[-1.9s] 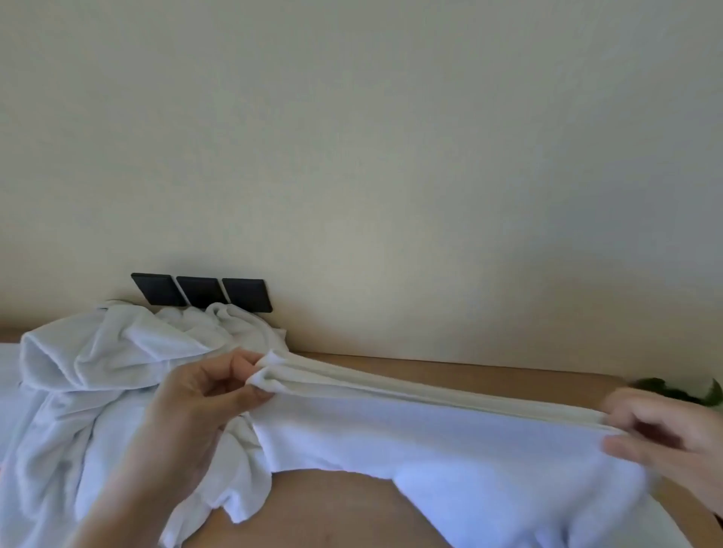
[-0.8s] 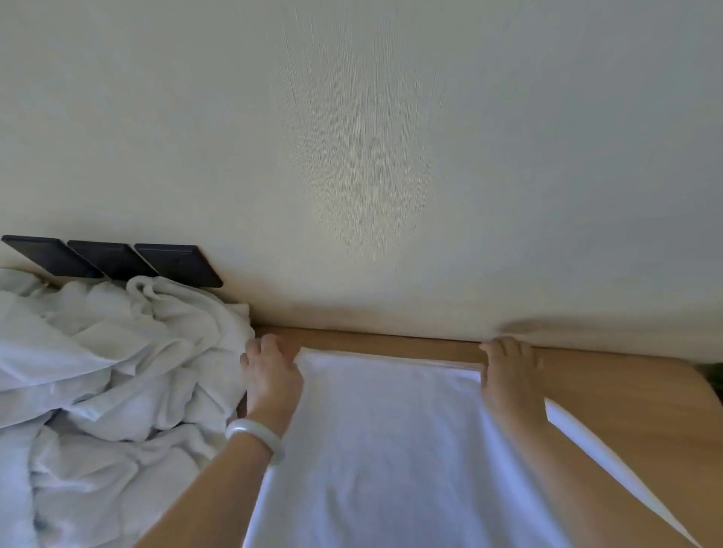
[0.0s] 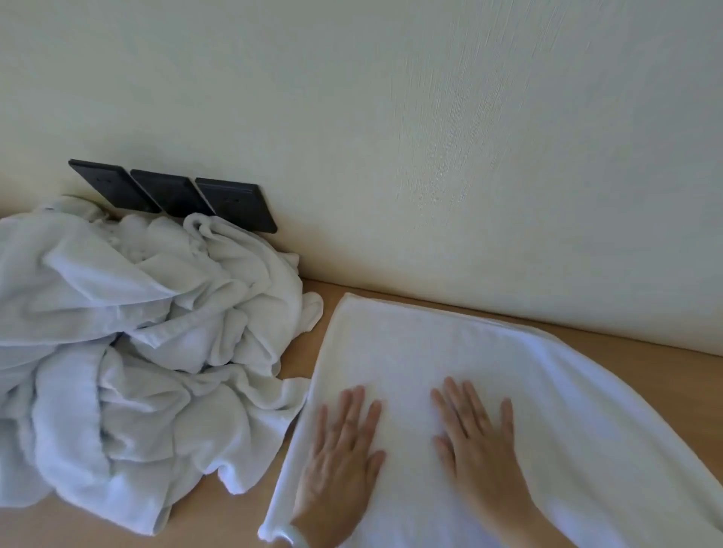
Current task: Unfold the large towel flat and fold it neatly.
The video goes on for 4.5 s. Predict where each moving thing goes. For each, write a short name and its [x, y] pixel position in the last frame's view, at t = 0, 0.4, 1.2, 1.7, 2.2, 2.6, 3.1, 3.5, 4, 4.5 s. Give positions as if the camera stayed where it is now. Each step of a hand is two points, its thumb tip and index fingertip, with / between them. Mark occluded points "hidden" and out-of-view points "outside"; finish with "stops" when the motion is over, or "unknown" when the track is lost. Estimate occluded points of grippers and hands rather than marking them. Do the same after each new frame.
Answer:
large white towel: [497, 441] [497, 441] [546, 500] [536, 467] [572, 505] [559, 509] [546, 523] [550, 522] [603, 525] [662, 524]
left hand: [375, 452]/[371, 404] [384, 490]/[384, 442] outside/[558, 458] outside/[563, 461] [472, 474]/[447, 421] [462, 493]/[436, 436] [460, 509]/[434, 446] outside/[589, 484] [621, 437]/[619, 403] [641, 485]/[689, 492]
right hand: [443, 425]/[443, 393] [463, 480]/[468, 443] outside outside outside outside outside outside outside outside

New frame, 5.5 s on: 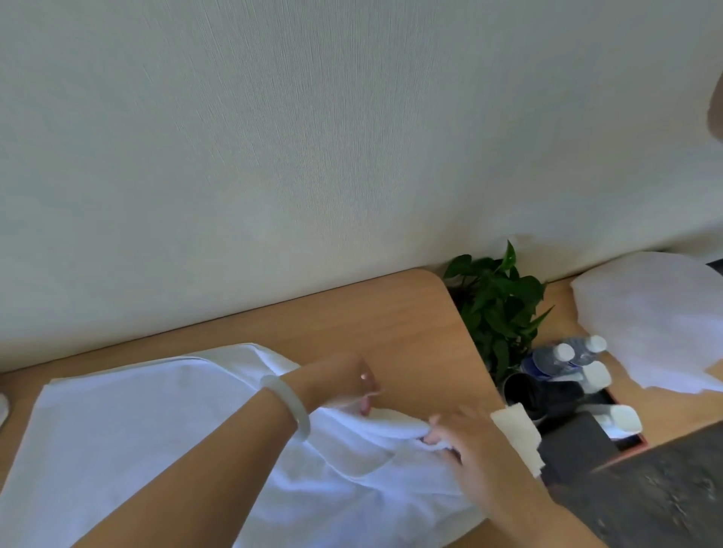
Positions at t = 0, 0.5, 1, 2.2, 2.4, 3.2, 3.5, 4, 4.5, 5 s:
large white towel: [243, 463] [253, 490] [227, 529] outside outside [266, 534] [284, 500] [285, 497] [281, 513] [325, 509]
left hand: [384, 384]/[369, 400] [375, 435]/[372, 427] outside/[389, 498] [439, 425]/[448, 432] [418, 443]/[423, 412] [466, 403]/[471, 418] [446, 426]/[450, 407] [412, 397]/[421, 385] [406, 444]/[417, 423] [388, 325]/[362, 305]
right hand: [443, 448]/[427, 449] [452, 488]/[452, 498] [456, 525]/[448, 514] [497, 433]/[497, 423] [500, 432]/[495, 419] [566, 369]/[550, 342] [515, 497]/[499, 454] [499, 522]/[505, 496] [487, 460]/[492, 487] [612, 495]/[600, 490]

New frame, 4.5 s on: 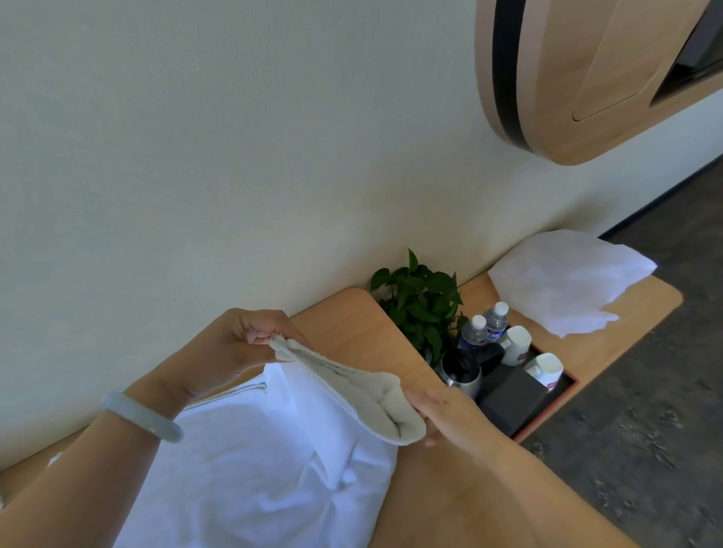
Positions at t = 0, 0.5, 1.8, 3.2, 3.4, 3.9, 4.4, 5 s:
large white towel: [249, 469] [275, 446] [277, 466] [227, 500] [226, 490] [218, 493] [220, 495] [231, 491]
left hand: [298, 359]/[308, 351] [279, 299]/[268, 298] [255, 510]/[214, 460] [201, 474]/[191, 442] [212, 460]/[199, 432] [300, 439]/[292, 406] [369, 446]/[365, 412] [368, 441]/[362, 403]
right hand: [404, 398]/[416, 419] [488, 390]/[481, 391] [416, 391]/[415, 369] [321, 343]/[329, 318] [342, 322]/[343, 297] [419, 375]/[421, 380] [444, 452]/[439, 443] [488, 434]/[480, 418]

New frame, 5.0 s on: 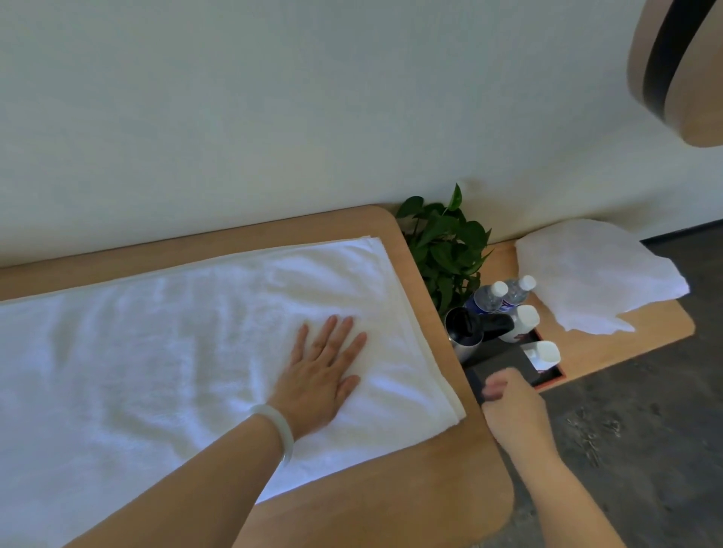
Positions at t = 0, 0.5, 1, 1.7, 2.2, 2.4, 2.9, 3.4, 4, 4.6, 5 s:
left hand: [353, 374]/[357, 334] [271, 347]/[253, 312] [199, 327]/[189, 294] [203, 328]/[191, 294] [71, 388]/[71, 344] outside outside outside outside [115, 444]/[116, 398] [231, 395]/[235, 352]
right hand: [484, 406]/[482, 388] [323, 329]/[335, 294] [279, 315]/[272, 284] [324, 227]/[347, 215] [185, 351]/[202, 324] [126, 349]/[157, 319] [49, 366]/[70, 329] [42, 368]/[64, 317] [7, 436]/[21, 389] [289, 418]/[303, 374] [241, 403]/[256, 361]

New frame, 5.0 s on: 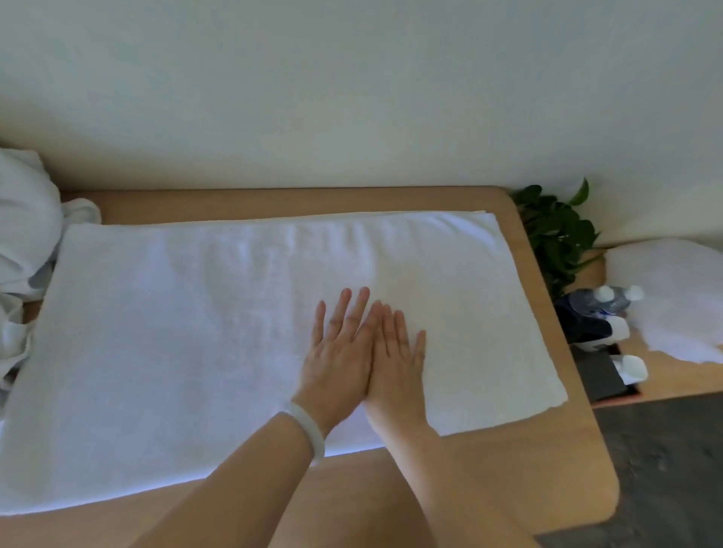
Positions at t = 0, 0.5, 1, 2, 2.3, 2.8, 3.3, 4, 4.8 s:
large white towel: [294, 339] [294, 339] [294, 339] [259, 342] [254, 349] [243, 345] [244, 352] [240, 341] [225, 341]
left hand: [367, 342]/[370, 304] [379, 341]/[378, 300] [377, 340]/[376, 298] [285, 314]/[305, 311] [285, 342]/[280, 336] [272, 350]/[258, 310] [248, 356]/[239, 354] [256, 238]/[254, 201] [265, 339]/[247, 342]
right hand: [367, 353]/[379, 317] [524, 331]/[549, 305] [500, 231]/[512, 211] [324, 348]/[319, 289] [288, 286]/[297, 275] [262, 234]/[270, 202] [324, 254]/[340, 226] [335, 243]/[355, 213] [334, 280]/[363, 247]

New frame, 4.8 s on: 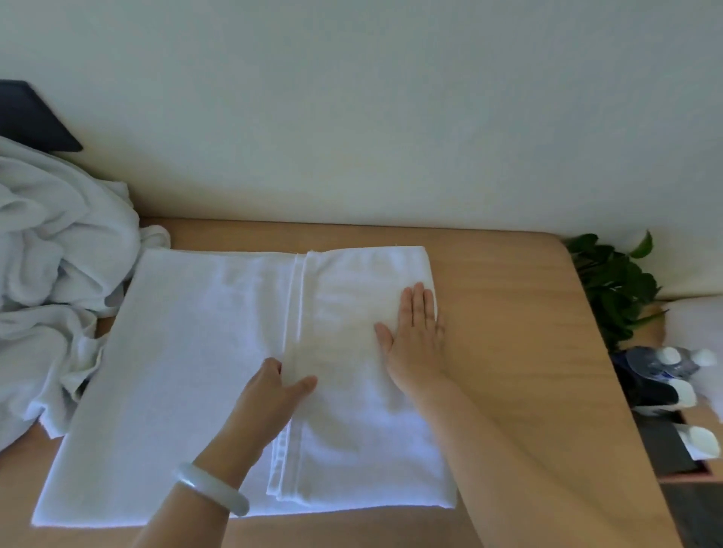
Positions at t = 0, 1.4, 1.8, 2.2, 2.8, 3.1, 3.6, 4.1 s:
large white towel: [271, 373] [272, 375] [272, 375] [272, 375] [272, 375] [272, 375] [272, 375] [292, 373]
left hand: [312, 375]/[292, 376] [338, 398]/[343, 352] [337, 400]/[343, 353] [340, 395]/[343, 354] [346, 339]/[341, 299] [345, 338]/[340, 298] [305, 338]/[308, 299] [148, 389]/[82, 368]
right hand: [382, 320]/[411, 288] [423, 409]/[447, 381] [409, 386]/[439, 359] [431, 385]/[458, 361] [394, 286]/[409, 260] [416, 263]/[438, 241] [341, 362]/[356, 327] [313, 403]/[319, 363]

